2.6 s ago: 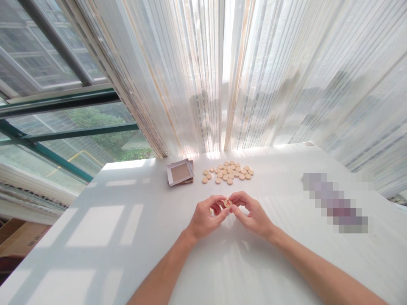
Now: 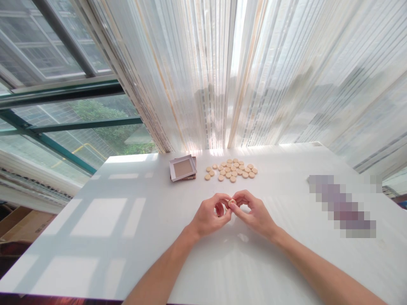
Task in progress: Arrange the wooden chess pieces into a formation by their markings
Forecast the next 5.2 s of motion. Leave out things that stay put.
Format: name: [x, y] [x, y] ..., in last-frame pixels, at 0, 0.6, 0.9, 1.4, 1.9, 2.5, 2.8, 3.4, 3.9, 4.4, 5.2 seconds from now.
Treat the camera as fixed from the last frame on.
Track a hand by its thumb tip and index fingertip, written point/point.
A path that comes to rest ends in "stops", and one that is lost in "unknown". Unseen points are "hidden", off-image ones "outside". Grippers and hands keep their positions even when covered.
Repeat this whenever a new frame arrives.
round wooden chess piece with red marking: [231, 202] [230, 202] [230, 201] [229, 201] [228, 202] [230, 200] [230, 201] [232, 203] [231, 204] [230, 202] [234, 190]
left hand: [232, 211]/[232, 201] [231, 209]/[231, 199] [230, 207]/[230, 198] [229, 205]/[229, 199] [229, 203]/[227, 202] [230, 207]/[229, 197] [231, 208]/[229, 197] [230, 213]/[232, 202] [233, 212]/[233, 201] [230, 210]/[231, 200] [209, 186]/[211, 185]
right hand: [232, 205]/[233, 202] [235, 203]/[232, 201] [234, 205]/[231, 199] [233, 208]/[230, 201] [231, 211]/[228, 204] [232, 206]/[231, 199] [234, 205]/[231, 199] [232, 206]/[234, 204] [234, 203]/[234, 204] [233, 204]/[232, 202] [237, 192]/[234, 191]

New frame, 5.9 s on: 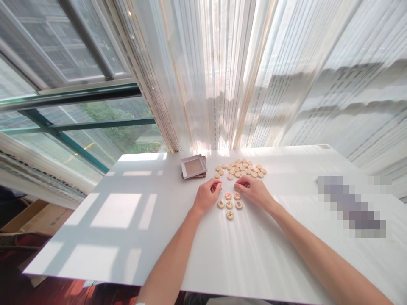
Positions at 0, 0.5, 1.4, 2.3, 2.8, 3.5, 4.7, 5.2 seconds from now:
round wooden chess piece: hidden hidden hidden hidden [246, 181] [241, 193] stops
left hand: [220, 184]/[223, 184] [221, 185]/[223, 185] [221, 185]/[222, 186] [221, 185]/[223, 186] [220, 185]/[222, 186] [235, 199]/[236, 196] [238, 200]/[239, 191] [238, 200]/[239, 193]
right hand: [238, 184]/[237, 186] [238, 184]/[236, 186] [245, 189]/[235, 189] [247, 185]/[238, 180] [246, 184]/[243, 183] [245, 199]/[241, 193] stops

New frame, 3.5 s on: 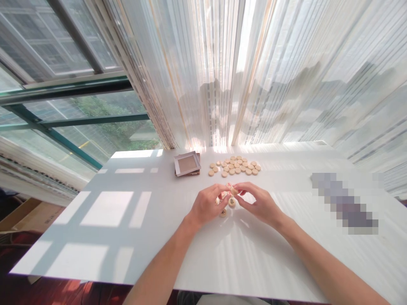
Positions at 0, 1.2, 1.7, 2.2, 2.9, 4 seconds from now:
left hand: [228, 196]/[230, 193] [231, 197]/[233, 188] [231, 197]/[233, 190] [230, 196]/[232, 193] [235, 201]/[233, 193] [233, 200]/[233, 191]

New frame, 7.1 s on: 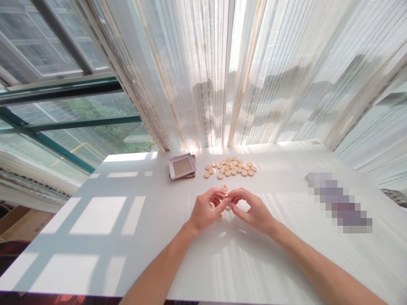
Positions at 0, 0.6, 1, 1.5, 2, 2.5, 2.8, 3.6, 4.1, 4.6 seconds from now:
left hand: [228, 200]/[226, 197] [227, 200]/[227, 194] [229, 203]/[228, 194] [230, 207]/[232, 197] [230, 205]/[230, 195] [228, 200]/[229, 194] [229, 200]/[228, 196] [230, 203]/[229, 194] [231, 205]/[230, 196] [232, 209]/[233, 199]

